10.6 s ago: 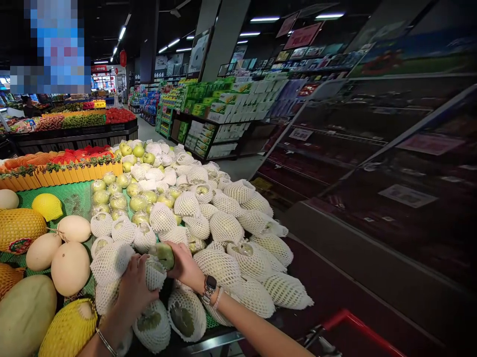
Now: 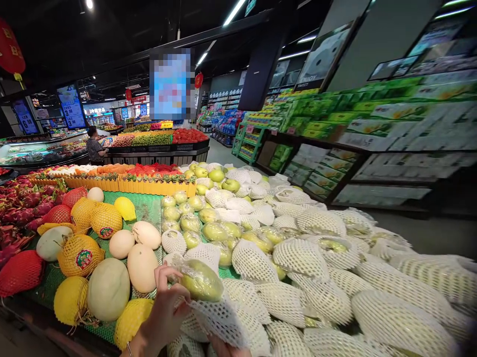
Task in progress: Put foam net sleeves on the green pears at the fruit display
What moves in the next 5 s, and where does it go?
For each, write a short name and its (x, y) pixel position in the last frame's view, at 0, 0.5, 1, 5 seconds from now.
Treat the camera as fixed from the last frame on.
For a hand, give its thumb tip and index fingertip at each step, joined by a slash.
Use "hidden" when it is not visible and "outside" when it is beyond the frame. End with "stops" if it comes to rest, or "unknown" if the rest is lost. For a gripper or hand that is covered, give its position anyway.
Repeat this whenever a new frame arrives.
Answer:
green pear in clear plastic wrap: (201, 282) (184, 283) (162, 282) (222, 276)
white foam net sleeve: (220, 315) (202, 308) (171, 296) (224, 281)

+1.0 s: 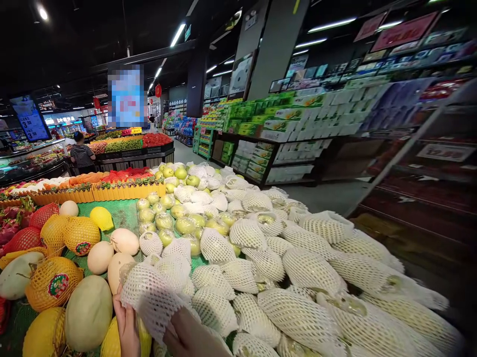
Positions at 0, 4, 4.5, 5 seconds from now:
green pear in clear plastic wrap: (143, 288) (195, 267) (191, 262) (191, 262)
white foam net sleeve: (153, 299) (197, 271) (193, 264) (193, 264)
right hand: (161, 320)/(152, 322) (216, 291)/(222, 277) unknown

